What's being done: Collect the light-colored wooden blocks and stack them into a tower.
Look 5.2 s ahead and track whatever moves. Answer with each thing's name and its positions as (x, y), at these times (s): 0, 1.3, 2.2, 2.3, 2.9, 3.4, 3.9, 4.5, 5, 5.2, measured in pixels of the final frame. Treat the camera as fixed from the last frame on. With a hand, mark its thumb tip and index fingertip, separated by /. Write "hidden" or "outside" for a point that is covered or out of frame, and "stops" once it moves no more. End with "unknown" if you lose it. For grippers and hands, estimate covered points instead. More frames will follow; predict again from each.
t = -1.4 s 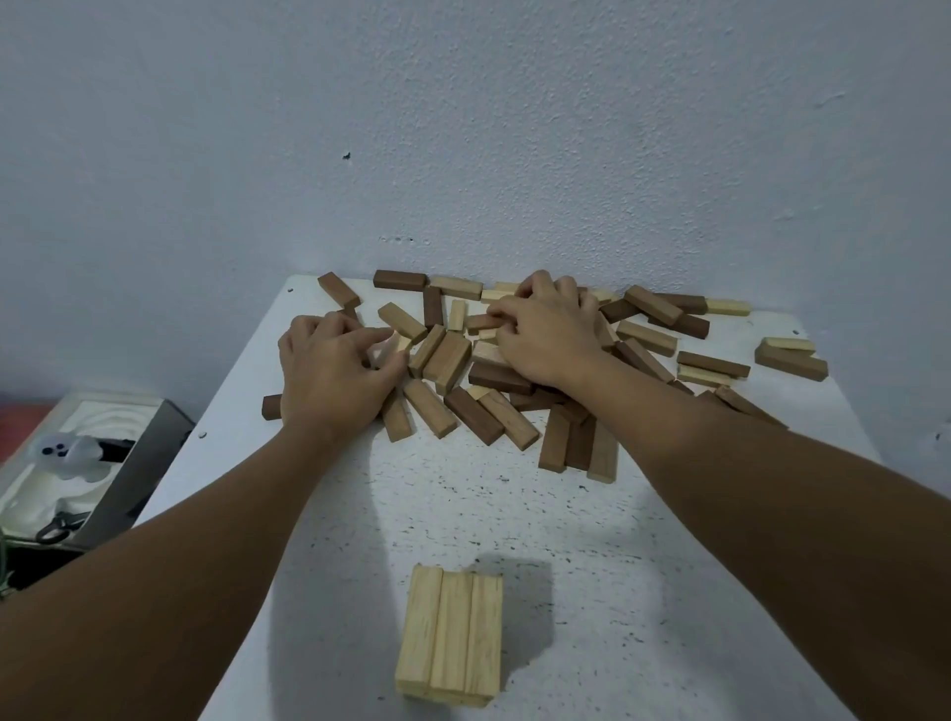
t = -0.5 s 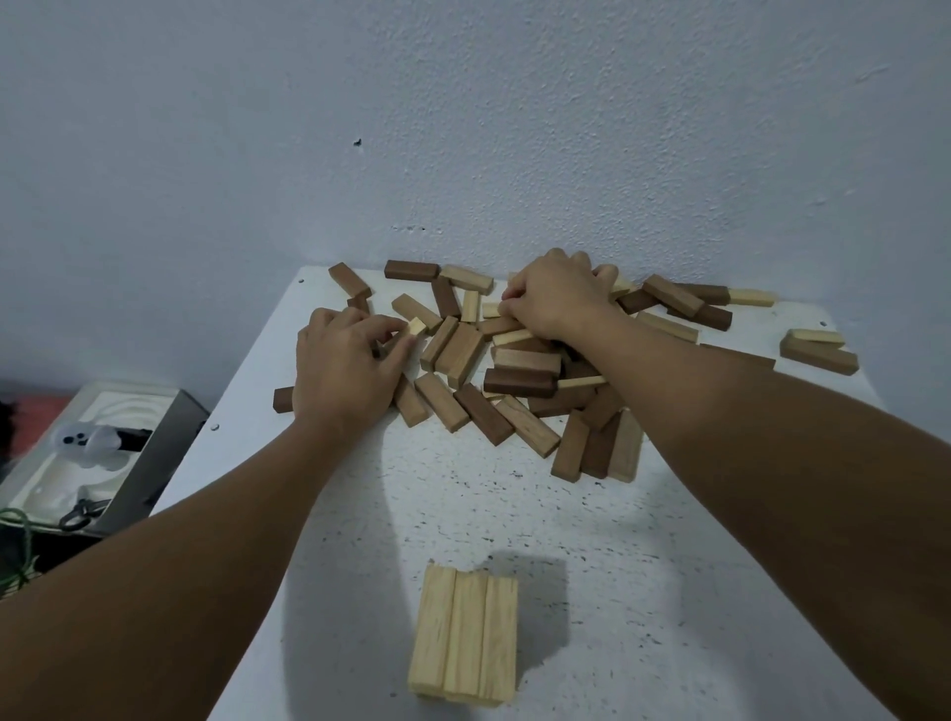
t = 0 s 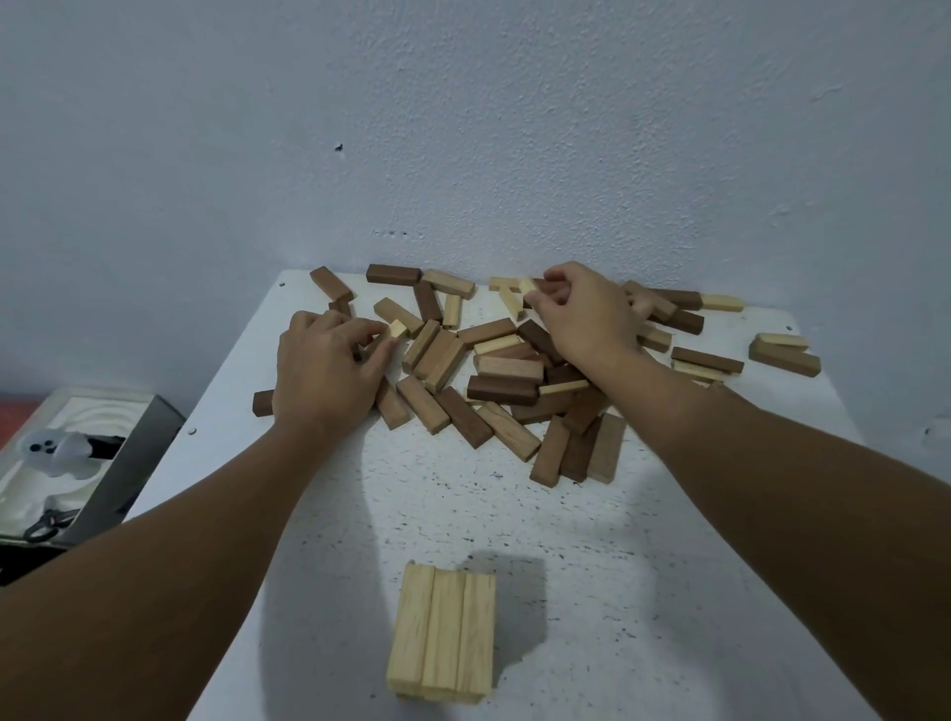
light wooden block: (392, 334) (444, 315) (732, 685) (681, 673) (696, 703) (697, 703) (692, 698) (676, 692) (692, 681) (694, 684)
light wooden block: (529, 291) (527, 342) (754, 682) (755, 706) (721, 695) (722, 713) outside outside (705, 714) (707, 716)
light wooden block: hidden hidden hidden hidden (736, 668) (727, 680) (736, 706) (703, 718) stops
left hand: (389, 334)/(380, 327) (442, 318)/(439, 311) (757, 691)/(708, 672) (702, 683)/(663, 666) outside/(691, 679) outside/(690, 693) outside/(701, 703) outside/(680, 695) outside/(675, 654) outside/(675, 652)
right hand: (534, 279)/(547, 271) (548, 339)/(548, 344) (776, 674)/(753, 668) (774, 677)/(754, 675) (765, 663)/(757, 652) (751, 680)/(754, 652) (749, 685)/(757, 663) (740, 696)/(749, 689) outside/(737, 637) outside/(740, 634)

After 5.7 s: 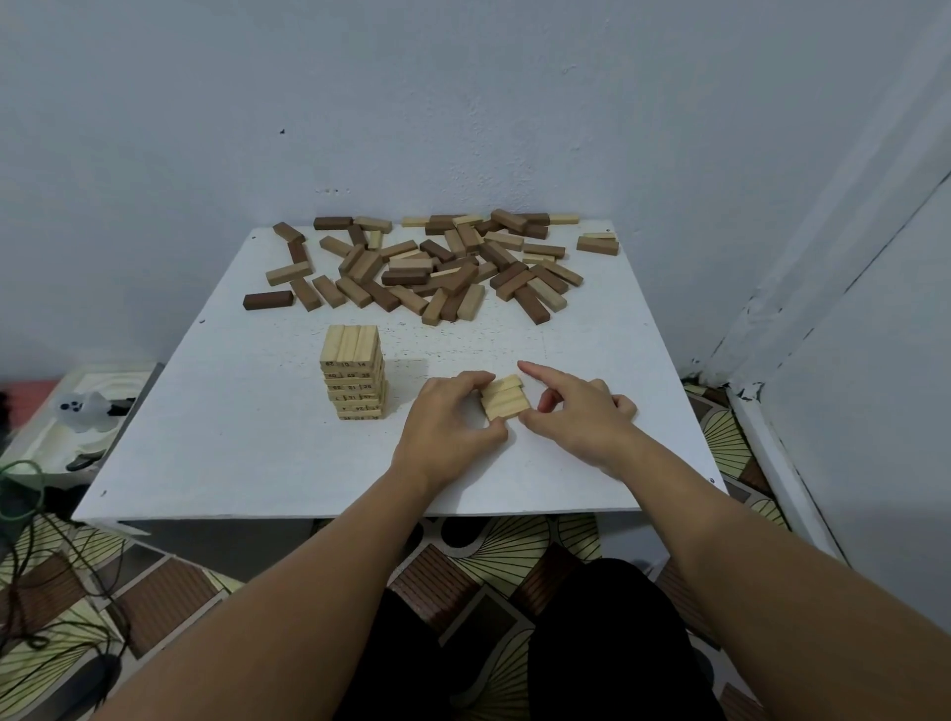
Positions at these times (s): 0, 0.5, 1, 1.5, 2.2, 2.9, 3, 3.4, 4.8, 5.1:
left hand: (500, 419)/(494, 374) (499, 417)/(480, 369) (493, 413)/(479, 372) (492, 413)/(480, 377) (491, 413)/(479, 380) (493, 409)/(480, 380) (493, 409)/(480, 378) (500, 411)/(480, 354) (495, 417)/(482, 361) (495, 419)/(486, 379)
right hand: (525, 399)/(523, 355) (520, 405)/(533, 366) (520, 406)/(533, 397) (520, 405)/(531, 397) (518, 405)/(532, 396) (520, 406)/(534, 397) (520, 407)/(534, 397) (515, 404)/(533, 361) (515, 406)/(522, 362) (516, 404)/(522, 365)

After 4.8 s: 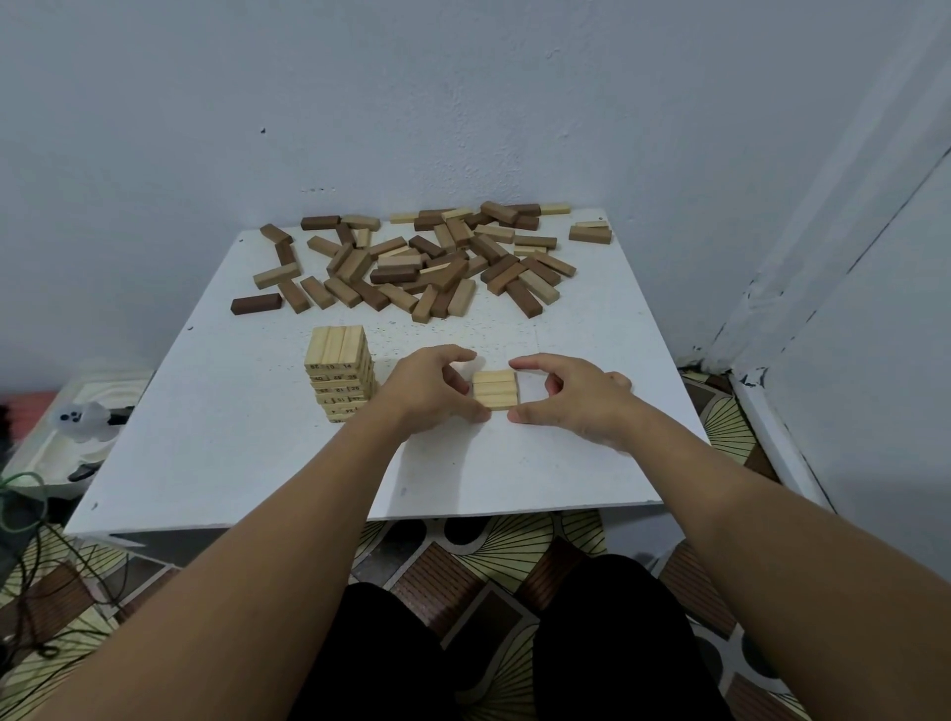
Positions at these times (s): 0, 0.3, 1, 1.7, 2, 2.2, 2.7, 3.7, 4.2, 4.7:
light wooden block: (493, 376) (495, 377) (495, 378) (491, 327) (425, 301) (372, 300) (329, 316) (333, 326) stops
light wooden block: (495, 388) (495, 389) (495, 389) (490, 340) (423, 316) (372, 314) (328, 330) (334, 339) stops
light wooden block: (496, 400) (496, 401) (497, 401) (490, 355) (422, 332) (371, 330) (328, 343) (335, 351) stops
left hand: (488, 416)/(474, 359) (488, 418)/(478, 377) (489, 416)/(484, 378) (485, 363)/(477, 313) (419, 343)/(413, 290) (364, 341)/(360, 292) (316, 353)/(320, 307) (314, 361)/(318, 316) (302, 368)/(302, 316) (303, 363)/(305, 321)
right hand: (507, 404)/(514, 359) (508, 402)/(514, 362) (507, 401)/(514, 363) (503, 362)/(501, 320) (435, 338)/(436, 292) (384, 338)/(386, 294) (333, 347)/(338, 305) (340, 359)/(348, 318) (345, 367)/(360, 302) (347, 359)/(357, 308)

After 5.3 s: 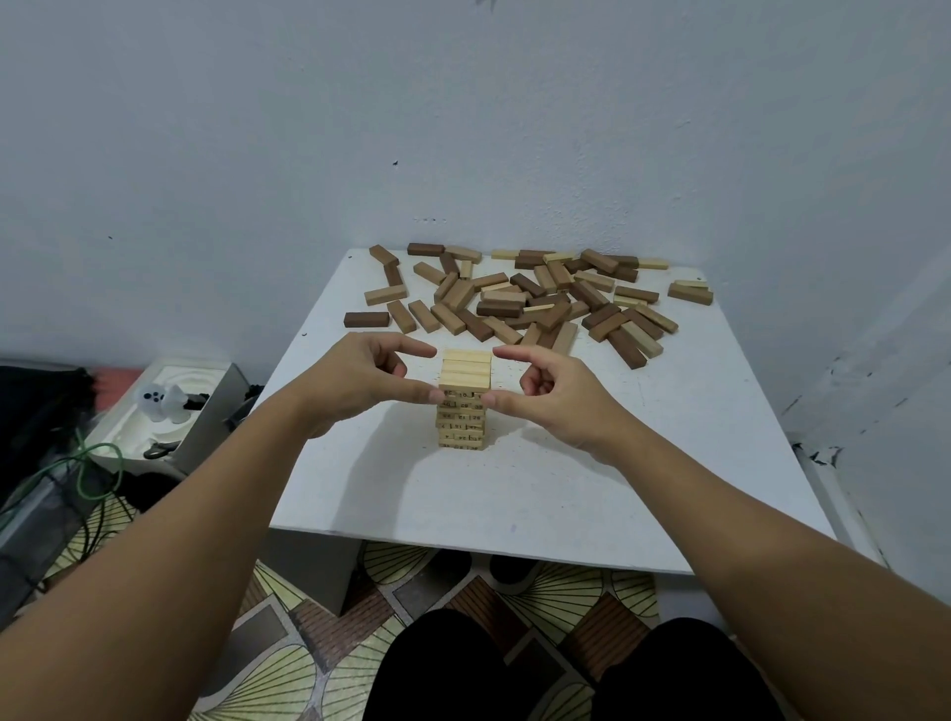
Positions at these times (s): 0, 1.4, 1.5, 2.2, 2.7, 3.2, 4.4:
light wooden block: (538, 308) (538, 308) (538, 308) (538, 308) (538, 308) hidden (568, 289)
left hand: (437, 392)/(435, 354) (442, 442)/(441, 426) (442, 442)/(440, 428) (403, 389)/(399, 364) (552, 304)/(545, 294) (539, 299)/(549, 303) (565, 283)/(564, 286)
right hand: (487, 392)/(496, 346) (481, 440)/(482, 415) (482, 438)/(482, 414) (513, 415)/(521, 379) (597, 359)/(600, 343) (640, 321)/(636, 311) (647, 302)/(633, 296)

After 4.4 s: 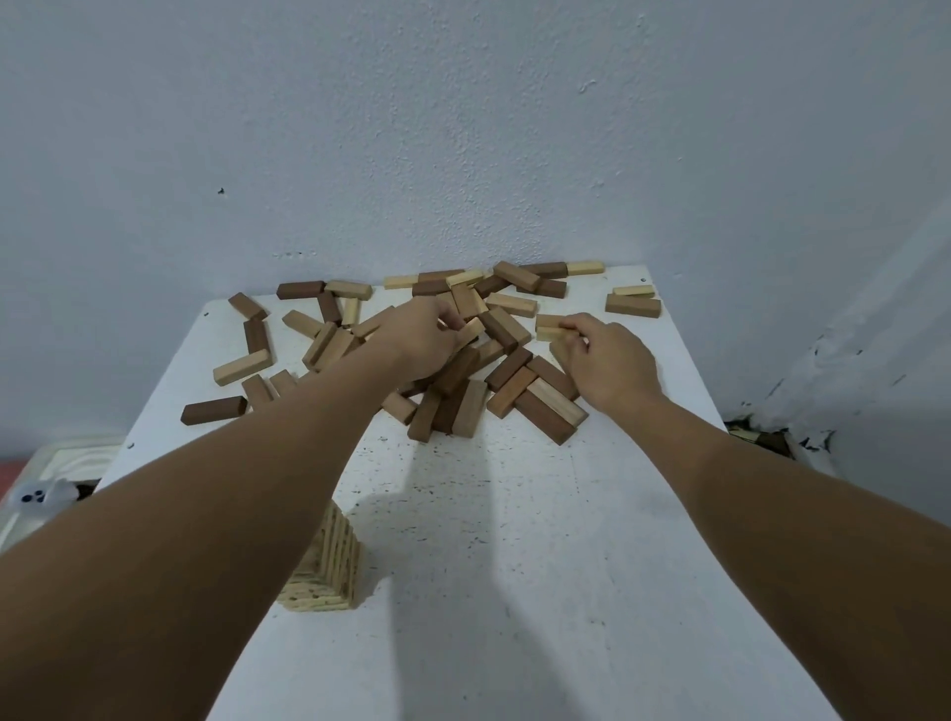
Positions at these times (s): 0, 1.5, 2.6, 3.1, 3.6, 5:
light wooden block: (470, 332) (555, 303) (566, 397) (543, 577) (546, 593) (540, 578)
light wooden block: (633, 291) (614, 295) (599, 398) (567, 552) (573, 580) (562, 579)
light wooden block: (554, 334) hidden hidden hidden (604, 554) (582, 574)
left hand: (464, 325)/(465, 328) (560, 293)/(547, 298) (541, 402)/(550, 409) (545, 577)/(538, 575) (561, 617)/(536, 567) (550, 602)/(530, 559)
right hand: (575, 332)/(559, 322) (633, 297)/(616, 286) (595, 409)/(595, 393) (568, 557)/(567, 547) (595, 558)/(604, 502) (575, 584)/(582, 527)

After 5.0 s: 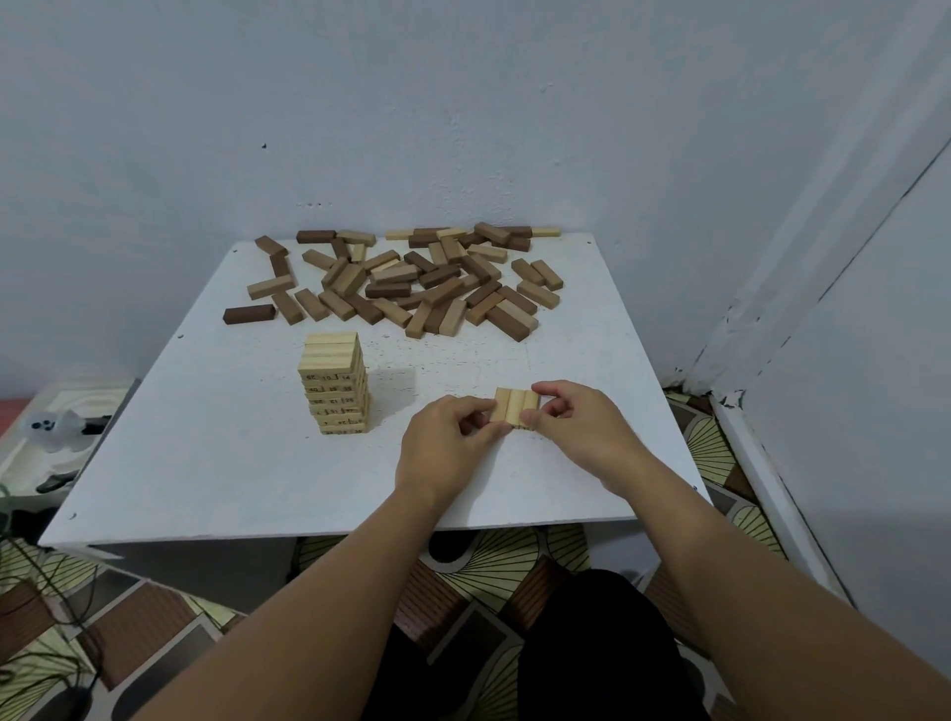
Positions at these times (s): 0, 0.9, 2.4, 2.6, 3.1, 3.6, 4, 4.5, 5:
light wooden block: (501, 406) (499, 404) (498, 407) (499, 406) (466, 336) (320, 312) (302, 330) (304, 330) (305, 337)
light wooden block: (516, 407) (515, 406) (512, 407) (514, 406) (482, 338) (339, 310) (321, 330) stops
light wooden block: (529, 406) (529, 407) (528, 408) (528, 406) (498, 337) (357, 311) (339, 328) stops
left hand: (507, 420)/(494, 400) (509, 424)/(503, 382) (514, 426)/(511, 386) (514, 424)/(512, 383) (481, 365)/(484, 312) (336, 340)/(342, 280) (316, 355)/(327, 305) stops
right hand: (524, 410)/(531, 383) (517, 422)/(524, 382) (516, 422)/(518, 381) (517, 422)/(516, 379) (480, 366)/(481, 314) (342, 342)/(341, 286) (323, 354)/(323, 306) (320, 353)/(326, 309) (325, 358)/(329, 316)

